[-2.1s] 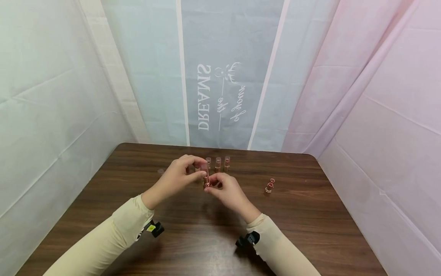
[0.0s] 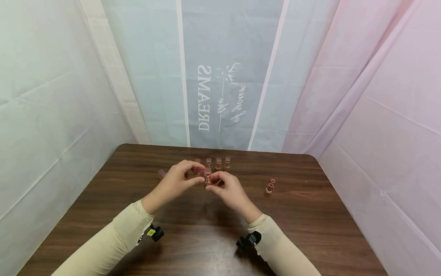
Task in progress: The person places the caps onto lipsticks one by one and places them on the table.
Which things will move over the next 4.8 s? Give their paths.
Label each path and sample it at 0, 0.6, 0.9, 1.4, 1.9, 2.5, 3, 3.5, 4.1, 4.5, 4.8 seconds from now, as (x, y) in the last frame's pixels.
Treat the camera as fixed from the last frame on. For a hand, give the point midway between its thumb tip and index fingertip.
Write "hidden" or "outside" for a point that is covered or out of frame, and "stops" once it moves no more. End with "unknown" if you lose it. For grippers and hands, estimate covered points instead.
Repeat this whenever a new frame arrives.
rose-gold lipstick tube: (207, 181) (213, 175) (213, 175) (210, 169) (209, 174) stops
clear lipstick cap: (207, 174) (213, 167) (214, 167) (212, 162) (210, 167) stops
clear lipstick cap: (161, 173) (161, 173) (161, 173) (161, 173) (161, 173) (161, 173) (159, 172) (160, 173) (160, 173) (159, 168) (159, 163)
left hand: (207, 177) (195, 177) (192, 175) (179, 166) (168, 165) (161, 171) (162, 173) (162, 175) (162, 175) (161, 170) (161, 165)
right hand: (210, 186) (214, 181) (215, 180) (212, 174) (211, 177) (212, 179) (212, 179) (226, 170) (240, 174) (261, 168) (277, 172)

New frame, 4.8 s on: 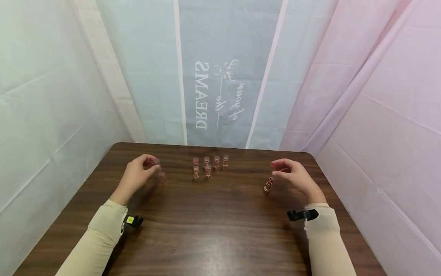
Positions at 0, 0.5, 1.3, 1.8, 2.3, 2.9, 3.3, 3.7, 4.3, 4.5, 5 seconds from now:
rose-gold lipstick tube: (271, 181) (270, 181) (277, 173) (269, 157) (224, 179) (211, 194) (207, 198) stops
clear lipstick cap: (157, 163) (166, 163) (172, 166) (178, 171) (188, 177) (194, 179) (203, 186) (205, 189) stops
left hand: (158, 164) (167, 165) (174, 168) (182, 173) (191, 180) (197, 180) (206, 187) (209, 192) (209, 194) stops
right hand: (276, 170) (274, 185) (277, 178) (264, 160) (225, 188) (212, 201) (208, 205) stops

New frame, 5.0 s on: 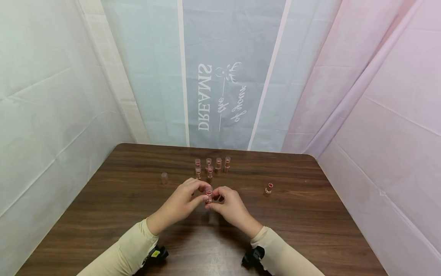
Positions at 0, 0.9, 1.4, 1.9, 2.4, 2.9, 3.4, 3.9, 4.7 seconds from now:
rose-gold lipstick tube: (209, 199) (216, 176) (221, 172) stops
clear lipstick cap: (208, 192) (217, 169) (223, 165) (222, 168) stops
left hand: (212, 197) (207, 197) (203, 192) (187, 177) (168, 172) (166, 176) stops
right hand: (210, 205) (217, 182) (222, 176) (222, 179) (222, 180) (221, 179) (237, 167) (248, 172) (269, 174)

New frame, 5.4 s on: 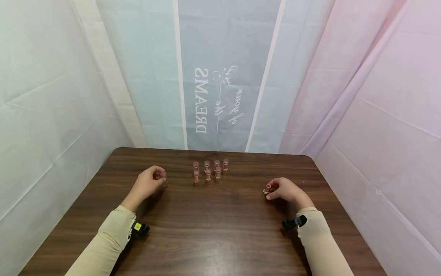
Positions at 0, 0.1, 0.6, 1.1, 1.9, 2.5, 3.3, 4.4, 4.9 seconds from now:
rose-gold lipstick tube: (267, 189) (267, 189) (265, 187) (262, 173) (227, 182) (219, 192) stops
clear lipstick cap: (163, 176) (163, 175) (167, 171) (170, 171) (183, 178) (195, 183) (216, 178) (219, 184) (219, 184)
left hand: (166, 177) (167, 177) (171, 174) (174, 175) (187, 181) (200, 186) (220, 181) (223, 187) (223, 189)
right hand: (271, 195) (271, 196) (268, 194) (265, 179) (229, 191) (221, 198) stops

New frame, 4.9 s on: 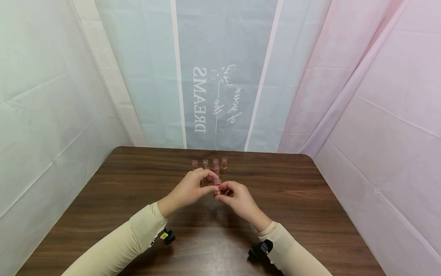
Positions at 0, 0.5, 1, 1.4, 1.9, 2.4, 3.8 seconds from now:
rose-gold lipstick tube: (217, 191) (216, 191) (217, 189) (219, 188) (225, 182) (228, 169) (226, 173)
clear lipstick cap: (216, 182) (216, 183) (219, 182) (220, 180) (227, 176) (229, 162) (227, 167)
left hand: (221, 187) (220, 188) (208, 190) (204, 190) (199, 187) (194, 182) (192, 181)
right hand: (219, 196) (218, 197) (219, 195) (221, 194) (227, 189) (229, 175) (228, 176)

